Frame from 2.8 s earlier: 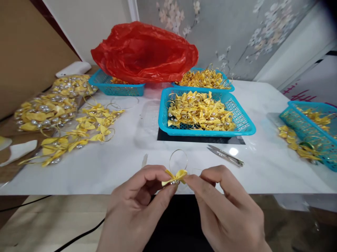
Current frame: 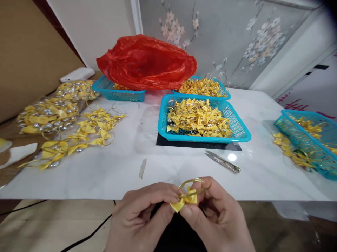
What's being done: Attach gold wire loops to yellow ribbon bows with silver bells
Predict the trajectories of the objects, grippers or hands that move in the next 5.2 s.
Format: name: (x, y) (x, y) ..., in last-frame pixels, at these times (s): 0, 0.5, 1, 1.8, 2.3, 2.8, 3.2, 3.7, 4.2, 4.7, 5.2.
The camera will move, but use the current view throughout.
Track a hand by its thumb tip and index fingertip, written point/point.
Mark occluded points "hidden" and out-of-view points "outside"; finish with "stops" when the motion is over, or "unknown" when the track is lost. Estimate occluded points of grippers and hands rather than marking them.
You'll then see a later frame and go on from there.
yellow ribbon bow with silver bell and gold loop: (185, 198) (183, 199) (184, 199) (190, 214) (181, 200) (180, 191) (182, 201) (190, 225) (187, 213) (183, 195) (187, 214)
left hand: (172, 200)/(181, 202) (175, 197)/(175, 199) (179, 192)/(180, 199) (182, 200)/(187, 213) (175, 187)/(177, 197) (172, 185)/(176, 190) (172, 196)/(180, 195) (180, 211)/(187, 229) (174, 212)/(190, 219) (180, 203)/(191, 200) (186, 222)/(190, 212)
right hand: (180, 203)/(189, 200) (176, 220)/(182, 197) (186, 212)/(187, 194) (201, 166)/(205, 172) (226, 160)/(231, 159) unknown

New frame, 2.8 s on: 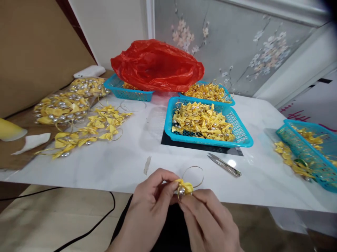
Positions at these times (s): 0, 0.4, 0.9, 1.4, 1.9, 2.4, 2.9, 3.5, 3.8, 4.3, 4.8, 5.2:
yellow ribbon bow with silver bell and gold loop: (184, 187) (186, 196) (193, 217) (191, 206) (187, 191) (191, 207) (189, 206) (187, 202) (184, 200) (193, 212) (194, 193) (195, 189)
left hand: (176, 180)/(180, 186) (176, 191)/(183, 190) (184, 203)/(190, 220) (178, 204)/(194, 210) (183, 198)/(194, 195) (190, 214)/(195, 205) (196, 216)/(194, 197) (196, 208)/(190, 200) (190, 206)/(182, 201) (196, 217)/(191, 204) (190, 202)/(184, 192) (195, 191)/(198, 206)

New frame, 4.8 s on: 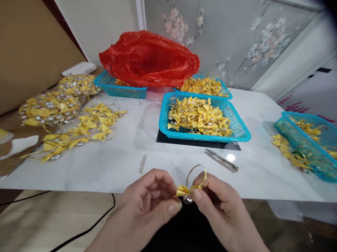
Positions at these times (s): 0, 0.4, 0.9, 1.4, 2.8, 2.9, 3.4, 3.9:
yellow ribbon bow with silver bell and gold loop: (189, 193) (190, 189) (189, 193) (187, 196) (183, 209) (182, 210) (182, 206) (185, 205)
left hand: (184, 203)/(178, 192) (189, 190)/(193, 206) (181, 197)/(185, 191) (185, 191)/(186, 201) (185, 185)/(178, 208) (182, 182)/(179, 197) (180, 200)/(179, 207) (184, 200)/(181, 212)
right hand: (192, 186)/(193, 203) (196, 181)/(194, 198) (196, 181)/(196, 202) (189, 180)/(193, 202) (186, 196)/(192, 213) (187, 194)/(193, 212) (189, 193)/(193, 206) (188, 193)/(189, 210)

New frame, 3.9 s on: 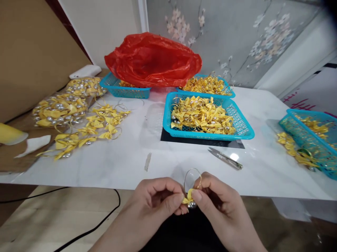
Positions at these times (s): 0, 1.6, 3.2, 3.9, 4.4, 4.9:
yellow ribbon bow with silver bell and gold loop: (190, 199) (181, 181) (200, 183) (190, 174) (190, 177) (184, 172)
left hand: (189, 194)/(186, 206) (177, 167)/(181, 175) (185, 187)/(203, 181) (181, 177)/(190, 180) (184, 177)/(193, 185) (187, 179)/(187, 183)
right hand: (193, 188)/(194, 204) (239, 181)/(229, 166) (200, 166)/(198, 179) (204, 185)/(197, 198) unknown

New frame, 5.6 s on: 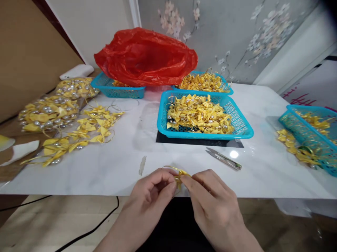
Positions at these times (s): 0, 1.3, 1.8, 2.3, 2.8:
yellow ribbon bow with silver bell and gold loop: (181, 176) (177, 174) (179, 171) (178, 174) (183, 183)
left hand: (178, 180)/(178, 192) (170, 177)/(183, 180) (169, 170)/(177, 176) (168, 168)/(171, 181) (171, 177)/(172, 184)
right hand: (191, 183)/(180, 179) (184, 176)/(174, 173) (195, 172)/(189, 177) (232, 153)/(233, 161) (244, 159)/(242, 162)

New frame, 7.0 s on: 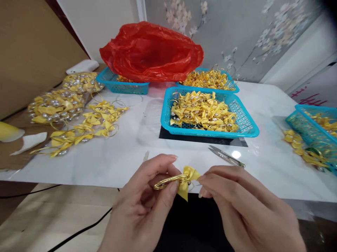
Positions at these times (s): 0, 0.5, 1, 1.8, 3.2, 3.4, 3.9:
yellow ribbon bow with silver bell and gold loop: (186, 180) (183, 188) (182, 187) (182, 181) stops
left hand: (175, 181)/(175, 162) (169, 189)/(191, 176) (174, 179)/(179, 172) (172, 188)/(182, 185) (174, 188)/(183, 191) (174, 189)/(184, 190) (175, 189)/(186, 188)
right hand: (216, 186)/(196, 187) (209, 182)/(190, 181) (209, 182)/(190, 186) (202, 193)/(191, 198) (203, 193)/(186, 195) (198, 194)/(186, 196) (198, 194)/(186, 193)

